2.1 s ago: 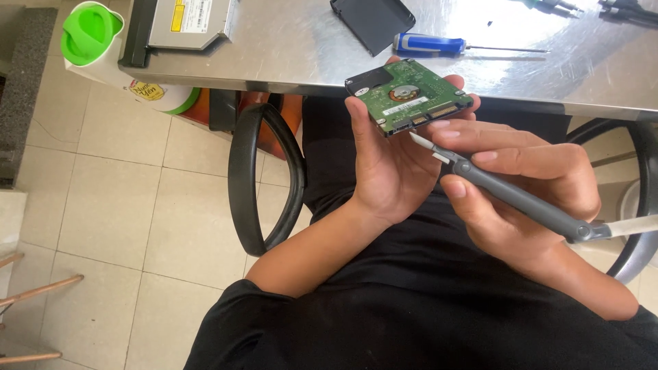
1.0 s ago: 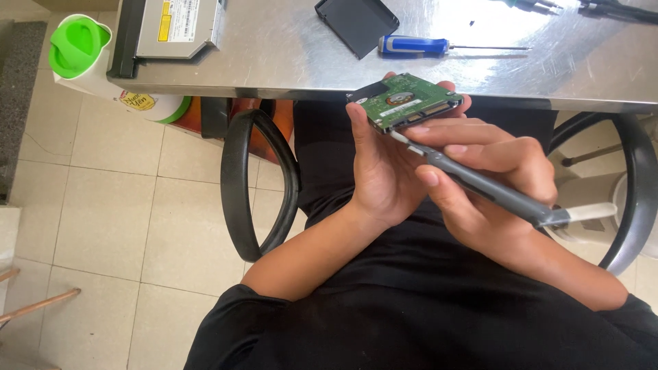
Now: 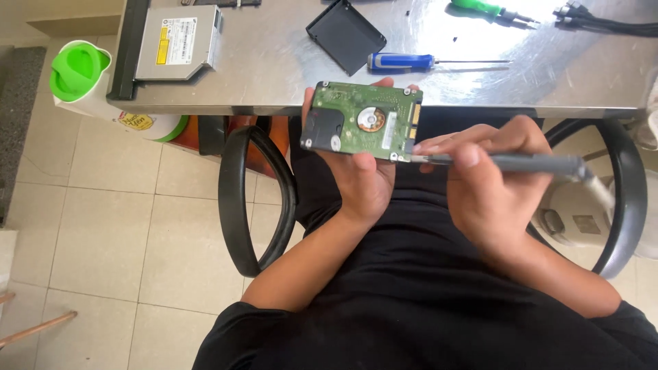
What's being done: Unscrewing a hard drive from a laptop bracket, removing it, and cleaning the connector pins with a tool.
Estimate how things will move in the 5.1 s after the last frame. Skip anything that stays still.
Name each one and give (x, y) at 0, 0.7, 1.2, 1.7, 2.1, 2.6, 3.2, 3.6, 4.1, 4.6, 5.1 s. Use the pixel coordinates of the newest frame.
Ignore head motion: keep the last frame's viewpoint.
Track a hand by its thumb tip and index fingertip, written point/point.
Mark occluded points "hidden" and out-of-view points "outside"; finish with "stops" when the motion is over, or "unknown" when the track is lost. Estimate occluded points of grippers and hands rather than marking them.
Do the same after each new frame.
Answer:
hard drive with green circuit board: (362, 121) (357, 109) (362, 112) (360, 113) (361, 125) (359, 118) (354, 110) (367, 110) (367, 112) (387, 112) (383, 108)
grey pen-shaped cleaning tool: (509, 162) (504, 154) (495, 172) (494, 172) (511, 173) (507, 150) (515, 154) (506, 162) (496, 159) (477, 173) (492, 165)
left hand: (358, 159)/(313, 92) (323, 129)/(335, 84) (334, 138)/(332, 83) (338, 142)/(324, 85) (364, 169)/(306, 98) (352, 155)/(307, 97) (311, 126)/(350, 83) (320, 122)/(368, 86) (326, 123)/(361, 87) (341, 117)/(386, 95) (333, 113)/(383, 93)
right hand: (461, 146)/(478, 159) (453, 161)/(483, 139) (435, 173)/(467, 152) (433, 175)/(467, 153) (463, 153)/(476, 181) (466, 150)/(471, 143) (456, 146)/(487, 126) (451, 149)/(480, 129) (440, 140)/(461, 140) (427, 152)/(447, 150) (439, 143)/(456, 144)

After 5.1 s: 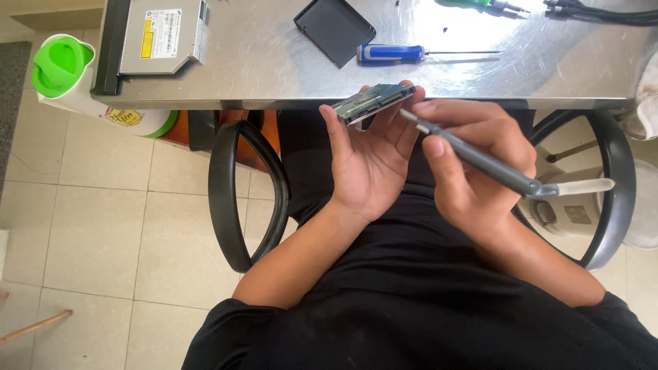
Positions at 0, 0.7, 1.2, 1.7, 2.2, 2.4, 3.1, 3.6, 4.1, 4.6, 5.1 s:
hard drive with green circuit board: (372, 103) (378, 101) (369, 96) (370, 104) (347, 108) (358, 109) (364, 99) (377, 83) outside outside outside
grey pen-shaped cleaning tool: (481, 161) (450, 166) (507, 99) (507, 93) (539, 7) (532, 32) (512, 43) stops
left hand: (322, 109)/(373, 88) (333, 108)/(387, 84) (329, 105)/(371, 77) (327, 112)/(367, 73) (305, 112)/(362, 86) (310, 112)/(371, 83) (344, 105)/(336, 68) (362, 80)/(369, 49) outside outside outside
right hand: (428, 139)/(445, 140) (401, 150)/(422, 147) (513, 90)/(492, 106) (517, 76)/(505, 96) (540, 39)/(555, 19) (548, 41)/(557, 14) (538, 35)/(548, 16) (385, 121)/(367, 35) outside outside outside

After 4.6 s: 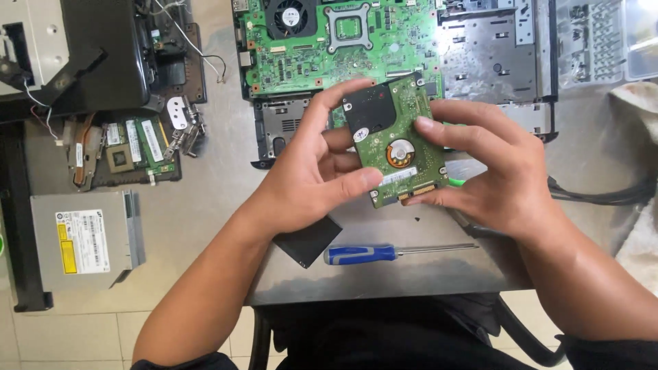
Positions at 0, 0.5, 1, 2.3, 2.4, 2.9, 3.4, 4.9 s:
hard drive with green circuit board: (396, 141) (381, 155) (398, 177) (389, 150) (390, 147) (391, 156) (422, 171) (394, 208)
left hand: (377, 174)/(363, 85) (367, 162)/(358, 103) (376, 198)/(382, 183) (382, 176)/(373, 107) (382, 174)/(370, 106) (394, 199)/(369, 92) (383, 187)/(397, 151) (361, 237)/(376, 144)
right hand: (410, 204)/(424, 124) (398, 208)/(409, 147) (399, 215)/(431, 155) (408, 194)/(425, 113) (412, 190)/(422, 110) (410, 216)/(416, 125) (433, 178)/(426, 154) (424, 212)/(419, 182)

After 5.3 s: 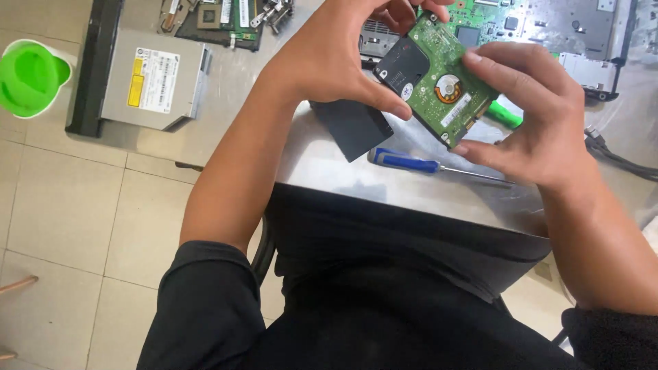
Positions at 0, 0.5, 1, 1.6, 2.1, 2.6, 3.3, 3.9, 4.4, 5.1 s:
hard drive with green circuit board: (436, 80) (381, 128) (354, 168) (354, 261) (385, 291) (405, 283) (414, 312) (415, 335) (423, 311) (436, 316)
black hard drive bracket: (352, 125) (352, 125) (312, 133) (310, 237) (345, 261) (363, 257) (358, 292) (387, 311) (396, 267) (397, 278)
left hand: (414, 114)/(435, 16) (335, 174)/(346, 59) (322, 187)/(321, 101) (331, 297)/(298, 223) (365, 293)/(360, 266) (394, 301)/(385, 255) (406, 335)/(386, 302) (420, 352)/(399, 335) (409, 290)/(424, 258) (407, 298)/(427, 260)
right hand: (457, 148)/(468, 61) (384, 173)/(392, 124) (371, 205)/(366, 165) (384, 281)/(364, 259) (405, 318)/(402, 286) (449, 279)/(446, 265) (442, 315)/(455, 292) (439, 335)/(464, 310) outside/(471, 303) outside/(485, 297)

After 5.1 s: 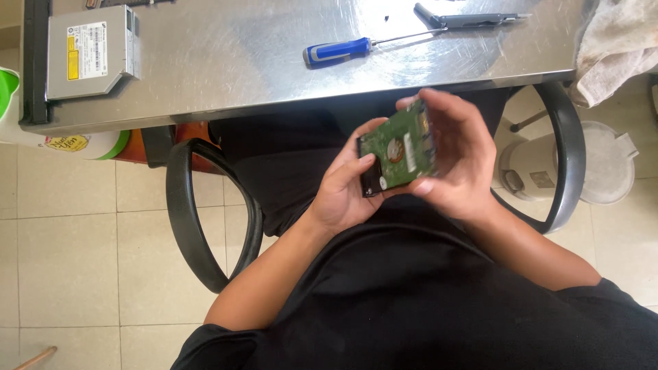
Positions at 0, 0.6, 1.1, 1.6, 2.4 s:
hard drive with green circuit board: (396, 150) (401, 142) (408, 142) (411, 141) (408, 145)
black hard drive bracket: (368, 164) (380, 181) (386, 138) (385, 145) (386, 137)
left hand: (369, 155)/(380, 118) (361, 146)/(378, 128) (374, 152)/(387, 129) stops
right hand: (406, 195)/(425, 94) (438, 123)/(434, 97) (434, 121)/(436, 102) (438, 120)/(442, 99) (430, 128)/(438, 108)

